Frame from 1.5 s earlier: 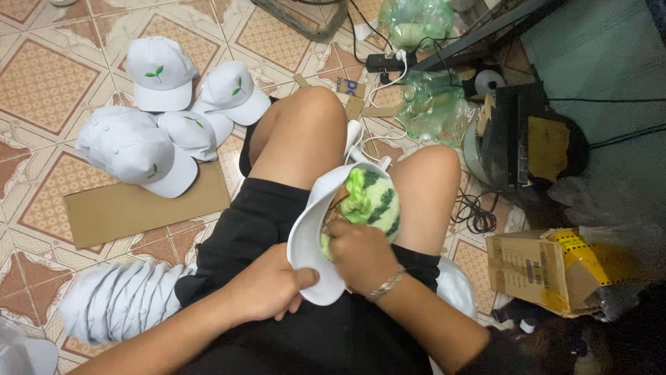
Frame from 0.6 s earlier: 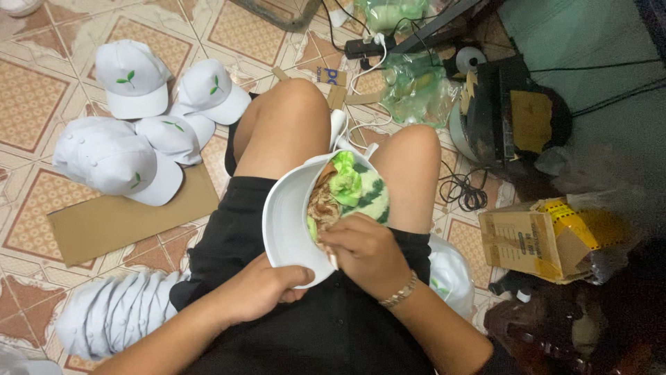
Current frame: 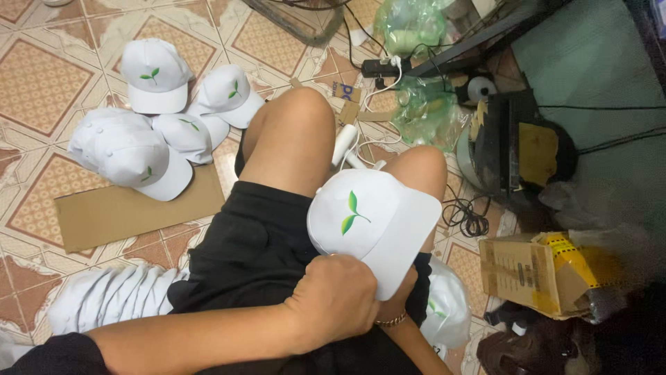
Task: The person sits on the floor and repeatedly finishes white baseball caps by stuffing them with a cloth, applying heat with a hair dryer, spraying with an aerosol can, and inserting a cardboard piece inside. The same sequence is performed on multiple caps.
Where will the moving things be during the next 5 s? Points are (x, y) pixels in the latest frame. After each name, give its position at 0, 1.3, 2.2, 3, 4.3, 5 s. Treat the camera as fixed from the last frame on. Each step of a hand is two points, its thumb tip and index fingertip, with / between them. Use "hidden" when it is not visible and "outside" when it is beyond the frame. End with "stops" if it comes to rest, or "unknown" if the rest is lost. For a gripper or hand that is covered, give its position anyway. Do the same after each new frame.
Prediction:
white baseball cap with sprout logo: (369, 224) (386, 212) (325, 244) (327, 237) (364, 212) (368, 137)
green and brown plush cloth stuffing: hidden hidden (369, 224) (365, 209) hidden hidden
left hand: (372, 297)/(345, 294) (329, 248)/(325, 228) (308, 276)/(313, 227) (319, 239)/(307, 248) (381, 305)/(390, 287) (361, 187)/(360, 158)
right hand: (352, 261)/(356, 256) (421, 244)/(405, 228) (350, 246)/(381, 213) (323, 229)/(322, 223) (438, 247)/(390, 224) (410, 174)/(394, 152)

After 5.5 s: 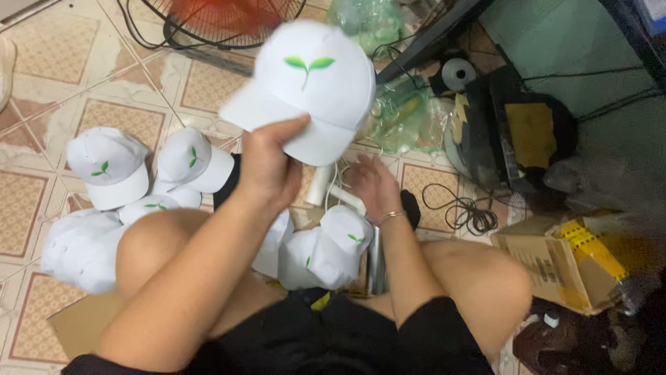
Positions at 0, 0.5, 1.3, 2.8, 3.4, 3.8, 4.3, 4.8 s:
white baseball cap with sprout logo: (304, 92) (263, 87) (262, 78) (291, 61) (338, 97) (337, 103) (328, 98) (329, 101)
white hair-dryer-style steamer: (329, 190) (340, 179) (345, 154) (517, 151) (472, 170) (466, 172) (443, 181) (436, 178)
left hand: (302, 120)/(304, 94) (253, 86)/(250, 80) (256, 92)/(256, 81) (159, 72)/(253, 48) (249, 107)/(291, 80) (251, 111)/(292, 83) (242, 110)/(283, 77) (255, 122)/(288, 84)
right hand: (371, 163)/(357, 158) (309, 199)/(315, 195) (329, 173)/(335, 162) (478, 144)/(457, 149) (436, 161)/(430, 167) (433, 166)/(424, 177) (416, 177)/(411, 186) (403, 181)/(393, 191)

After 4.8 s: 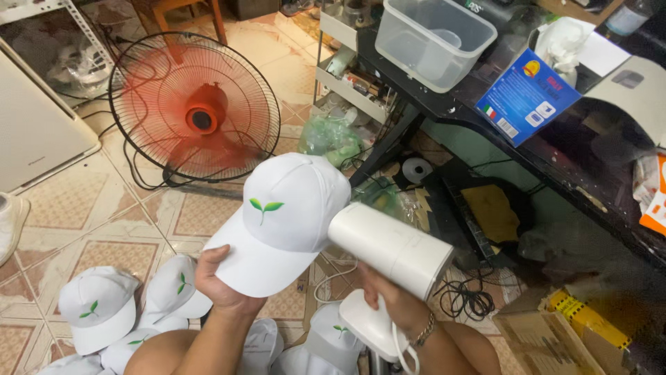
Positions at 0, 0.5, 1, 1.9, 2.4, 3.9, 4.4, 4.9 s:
white baseball cap with sprout logo: (283, 221) (279, 223) (275, 220) (273, 218) (280, 223) (289, 238) (297, 231) (309, 237)
green and brown plush cloth stuffing: hidden hidden hidden hidden hidden hidden (287, 190) (296, 208)
white hair-dryer-style steamer: (385, 269) (361, 285) (360, 274) (366, 261) (363, 277) (398, 276) (391, 279) (397, 265)
left hand: (221, 248)/(251, 212) (270, 262)/(279, 232) (271, 265)/(273, 235) (275, 275)/(279, 247) (265, 269)/(274, 238) (246, 269)/(270, 246) (258, 278)/(281, 236) (285, 289)/(301, 256)
right hand: (361, 276)/(355, 286) (341, 289)/(340, 291) (334, 271)/(335, 283) (338, 260)/(341, 276) (338, 276)/(342, 279) (374, 280)/(378, 288) (368, 283)/(370, 290) (363, 272)/(370, 285)

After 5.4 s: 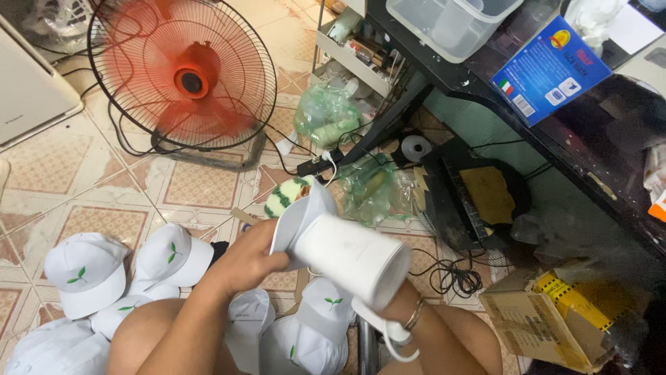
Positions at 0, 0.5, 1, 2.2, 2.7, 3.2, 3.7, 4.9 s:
white baseball cap with sprout logo: (300, 217) (293, 229) (302, 237) (272, 256) (264, 250) (261, 236) (250, 228) (251, 232)
green and brown plush cloth stuffing: (288, 197) (279, 207) (289, 203) (296, 207) hidden hidden hidden hidden
white hair-dryer-style steamer: (354, 266) (346, 271) (379, 253) (401, 247) (408, 253) (406, 258) (413, 247) (407, 254)
left hand: (293, 258)/(298, 239) (302, 241)/(299, 240) (279, 277)/(297, 240) (205, 285)/(261, 234) (183, 267)/(229, 219) (183, 243)/(221, 213) (145, 234)/(181, 206) (157, 232)/(186, 216)
right hand: (349, 271)/(353, 256) (337, 279)/(339, 262) (355, 270)/(364, 276) (382, 276)/(385, 272) (394, 275)/(387, 258) (395, 274)/(389, 247) (391, 266)/(393, 268) (387, 272)/(380, 256)

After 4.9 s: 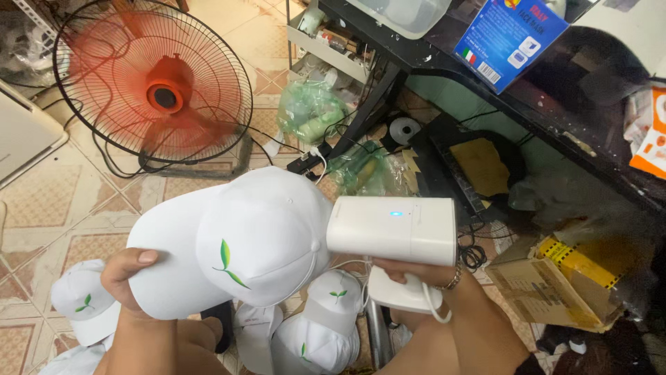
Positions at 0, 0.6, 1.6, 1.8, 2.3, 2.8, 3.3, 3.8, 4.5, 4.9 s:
white baseball cap with sprout logo: (237, 243) (240, 229) (239, 227) (237, 228) (251, 214) (266, 213) (270, 208) (262, 209) (243, 208) (249, 212)
white hair-dryer-style steamer: (393, 245) (387, 254) (386, 251) (385, 265) (381, 247) (370, 263) (348, 268) (316, 257) (253, 280) (257, 283)
left hand: (142, 254)/(170, 235) (140, 240)/(170, 214) (138, 240)/(168, 213) (143, 237)/(173, 209) (164, 239)/(199, 202) (196, 248)/(232, 206) (215, 253)/(249, 206) (252, 259)/(259, 232) (270, 257)/(264, 261) (266, 261)/(258, 256)
right hand: (375, 265)/(368, 250) (373, 272)/(366, 249) (374, 256)/(369, 246) (374, 255)/(369, 246) (366, 248)/(365, 250) (365, 254)/(364, 254) (359, 260)/(351, 254) (347, 246)/(350, 268) (322, 252)/(319, 258) (323, 254)/(321, 256)

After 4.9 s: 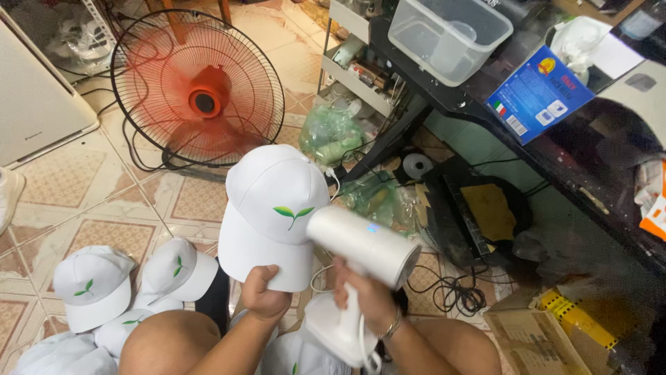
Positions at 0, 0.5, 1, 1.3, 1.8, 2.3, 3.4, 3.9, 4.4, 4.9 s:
white baseball cap with sprout logo: (273, 216) (279, 220) (281, 221) (266, 213) (217, 203) (202, 203) (225, 203) (280, 211) (285, 215) (279, 274)
white hair-dryer-style steamer: (359, 269) (375, 260) (385, 250) (378, 251) (311, 247) (289, 268) (309, 274) stops
silver aerosol can: (372, 360) (372, 360) (372, 360) (372, 360) (372, 360) (372, 360) (372, 360) (378, 329) (385, 295) outside
left hand: (281, 266)/(275, 260) (256, 259)/(271, 227) (256, 258)/(272, 229) (242, 244)/(252, 217) (187, 223)/(194, 202) (177, 214)/(178, 202) (206, 214)/(211, 198) (255, 220)/(264, 204) (268, 225)/(273, 205) (249, 316)/(258, 263)
right hand: (339, 268)/(336, 269) (352, 264)/(354, 273) (360, 252)/(364, 272) (356, 246)/(359, 258) (313, 265)/(319, 253) (301, 258)/(296, 253) (336, 214)/(338, 208) (359, 318)/(373, 309) (392, 267)/(417, 268) outside/(458, 367)

